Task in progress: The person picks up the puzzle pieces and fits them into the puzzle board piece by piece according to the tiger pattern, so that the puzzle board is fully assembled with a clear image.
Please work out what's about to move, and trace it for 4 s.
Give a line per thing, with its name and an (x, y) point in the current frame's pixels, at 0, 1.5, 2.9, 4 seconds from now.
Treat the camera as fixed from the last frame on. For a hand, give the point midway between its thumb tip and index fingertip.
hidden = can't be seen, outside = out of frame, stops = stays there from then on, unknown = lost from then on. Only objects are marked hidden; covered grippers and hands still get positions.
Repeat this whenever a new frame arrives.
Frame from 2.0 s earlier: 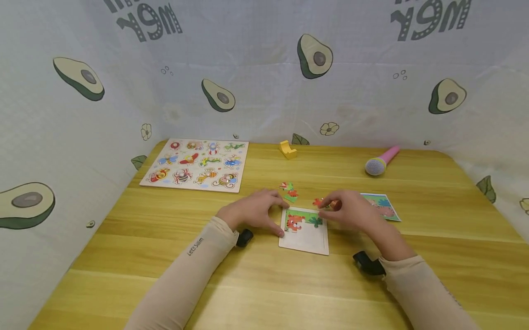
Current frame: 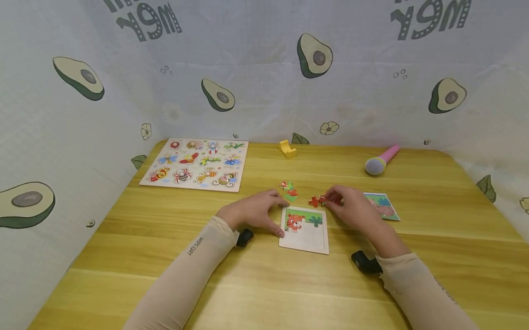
orange tiger face puzzle piece: (317, 202) (305, 225) stops
right hand: (336, 203) (317, 220) (311, 229) (310, 232)

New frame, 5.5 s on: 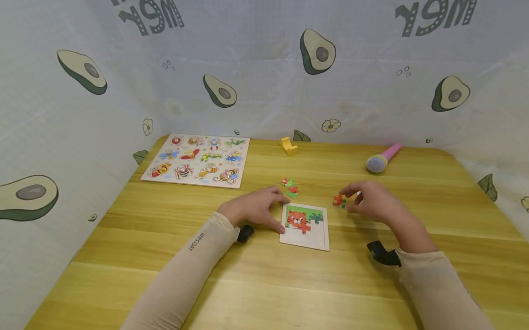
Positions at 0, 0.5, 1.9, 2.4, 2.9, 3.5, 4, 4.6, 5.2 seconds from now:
orange and dark green tiger back puzzle piece: (339, 201) (338, 199) (336, 204) (334, 207) (323, 215) (315, 223) stops
right hand: (354, 205) (346, 202) (344, 207) (343, 206) (335, 213) (324, 223) stops

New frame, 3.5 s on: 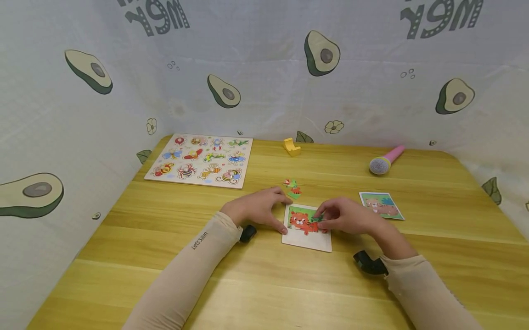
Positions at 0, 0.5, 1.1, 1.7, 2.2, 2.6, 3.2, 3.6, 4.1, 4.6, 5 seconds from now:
left hand: (301, 219) (301, 219) (301, 219) (301, 219) (301, 219) (296, 215) (282, 195) stops

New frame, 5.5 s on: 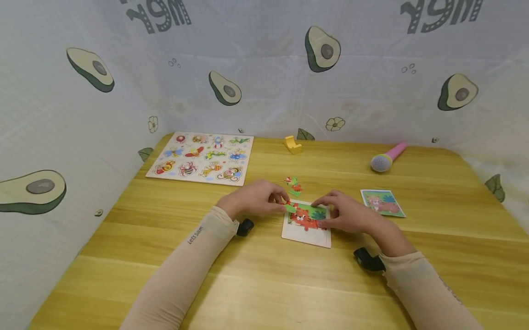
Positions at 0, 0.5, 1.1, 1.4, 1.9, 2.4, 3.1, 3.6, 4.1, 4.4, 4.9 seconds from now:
green and orange tiger belly puzzle piece: (289, 208) (305, 232) stops
green, orange and white tiger paw puzzle piece: (292, 181) (292, 181) (292, 181) (292, 181) (292, 181) (292, 181) (292, 181) (292, 181) (290, 188) (295, 210) (295, 226)
left hand: (297, 208) (310, 231) (313, 234) (313, 235) (315, 235) (314, 229) (299, 181) (299, 182) (298, 188) (305, 206) (306, 223)

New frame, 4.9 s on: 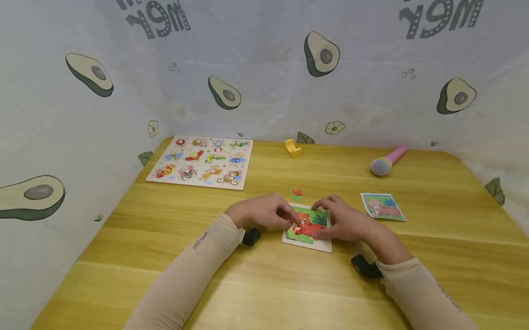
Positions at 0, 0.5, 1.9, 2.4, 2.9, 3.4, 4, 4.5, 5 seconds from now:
green and orange tiger hind leg puzzle piece: (297, 194) (297, 194) (297, 194) (297, 194) (298, 194) (302, 194) (308, 193) (324, 208) (323, 218)
left hand: (305, 227) (304, 230) (301, 224) (298, 220) (298, 221) (298, 221) (299, 221) stops
right hand: (322, 224) (322, 223) (323, 217) (310, 199) (307, 198) (312, 198) (318, 195) (333, 212) (332, 222)

